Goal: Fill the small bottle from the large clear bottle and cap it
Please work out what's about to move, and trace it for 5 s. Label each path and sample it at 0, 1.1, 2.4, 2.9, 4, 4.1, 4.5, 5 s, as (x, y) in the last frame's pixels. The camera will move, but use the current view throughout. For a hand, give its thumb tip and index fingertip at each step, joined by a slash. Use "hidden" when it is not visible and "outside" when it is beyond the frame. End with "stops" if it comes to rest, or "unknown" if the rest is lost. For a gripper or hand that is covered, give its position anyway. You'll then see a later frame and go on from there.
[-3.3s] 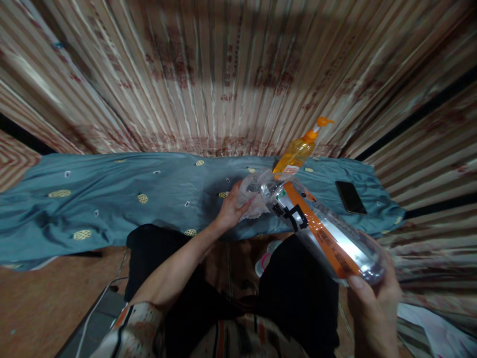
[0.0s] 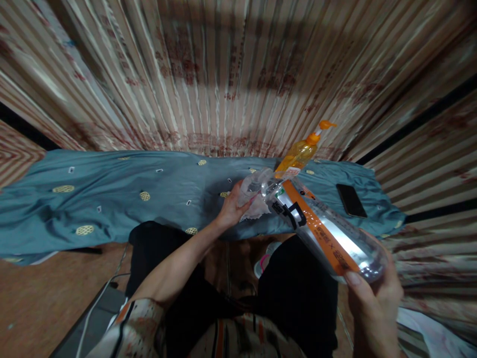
right hand: (341, 263)/(363, 235) (340, 262)/(362, 233) (339, 262)/(360, 234) (339, 262)/(359, 234) (337, 260)/(355, 233) stops

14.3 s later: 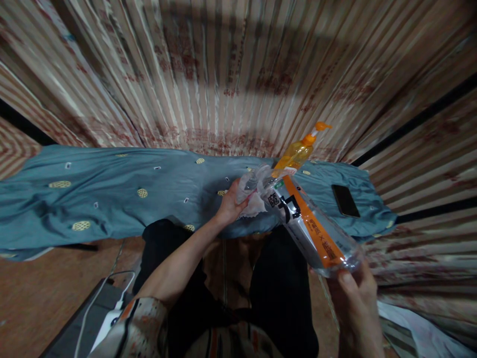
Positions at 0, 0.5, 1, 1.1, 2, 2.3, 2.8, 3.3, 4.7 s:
right hand: (332, 265)/(336, 238) (323, 268)/(340, 240) (322, 267)/(344, 240) (322, 267)/(344, 240) (321, 267)/(345, 243) (320, 268)/(346, 243) (322, 268)/(347, 243) (320, 267)/(346, 243) (316, 268)/(341, 241)

